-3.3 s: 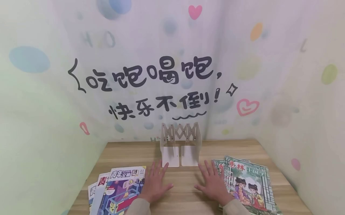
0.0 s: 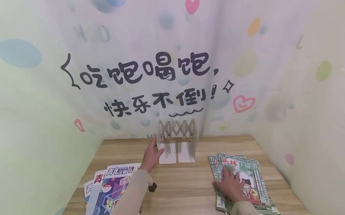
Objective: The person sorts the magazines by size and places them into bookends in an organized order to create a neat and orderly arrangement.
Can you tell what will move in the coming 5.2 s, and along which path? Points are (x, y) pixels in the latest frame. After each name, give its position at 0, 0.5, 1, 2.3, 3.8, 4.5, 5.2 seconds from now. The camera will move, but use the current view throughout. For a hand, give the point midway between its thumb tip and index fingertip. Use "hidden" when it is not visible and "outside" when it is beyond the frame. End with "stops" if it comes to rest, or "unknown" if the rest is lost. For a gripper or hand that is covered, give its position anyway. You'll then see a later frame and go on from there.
green illustrated magazine: (245, 183) (244, 184) (244, 184) (245, 184) (234, 183) (224, 183) (214, 180)
right hand: (217, 174) (218, 176) (220, 175) (221, 172) (210, 172) (207, 175) (203, 176)

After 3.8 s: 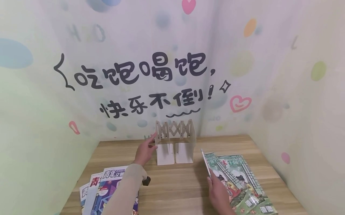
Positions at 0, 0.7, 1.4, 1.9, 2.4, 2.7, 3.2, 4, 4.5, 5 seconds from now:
green illustrated magazine: (232, 184) (223, 184) (212, 180) (206, 178) (199, 173) (192, 173) (193, 171) (192, 166) (191, 162) (190, 156)
right hand: (208, 173) (205, 176) (201, 177) (199, 175) (196, 175) (194, 175) (195, 170) (194, 160) (194, 156) (194, 154)

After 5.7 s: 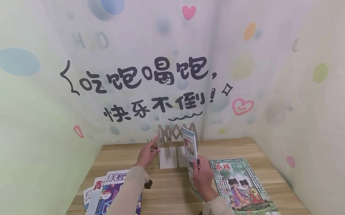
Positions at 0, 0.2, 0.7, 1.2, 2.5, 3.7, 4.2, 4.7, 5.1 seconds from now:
green illustrated magazine: (191, 155) (190, 154) (190, 153) (190, 151) (190, 146) (186, 138) stops
right hand: (194, 159) (193, 159) (193, 158) (193, 155) (194, 153) (190, 152) (189, 154) (187, 156) (187, 157)

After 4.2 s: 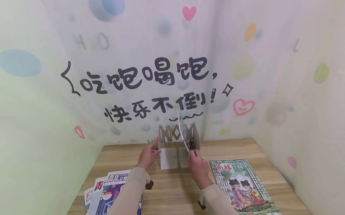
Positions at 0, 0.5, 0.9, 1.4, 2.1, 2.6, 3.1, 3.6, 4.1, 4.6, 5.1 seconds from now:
right hand: (190, 155) (188, 156) (187, 158) (189, 160) (198, 168) (207, 172) (215, 177) (217, 178) (219, 179) (222, 179) (221, 175)

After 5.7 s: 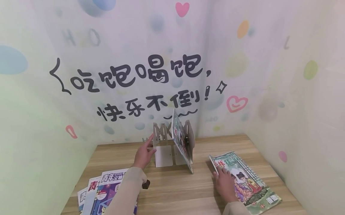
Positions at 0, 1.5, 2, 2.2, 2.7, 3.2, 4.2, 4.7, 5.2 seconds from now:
green illustrated magazine bundle: (243, 180) (225, 182) (220, 181) (218, 181) (212, 179) (205, 177) (193, 172) (190, 166) (189, 163)
right hand: (216, 168) (205, 170) (203, 171) (203, 171) (202, 171) (200, 172) (193, 168) (191, 161) (190, 159)

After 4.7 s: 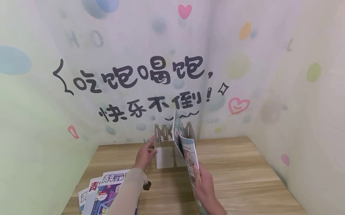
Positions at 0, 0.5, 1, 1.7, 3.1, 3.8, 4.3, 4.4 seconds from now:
green illustrated magazine bundle: (191, 167) (190, 164) (189, 156) (188, 151) (187, 140) (185, 141) stops
right hand: (192, 162) (191, 160) (192, 158) (192, 158) (190, 146) (189, 148) (188, 153) (188, 154)

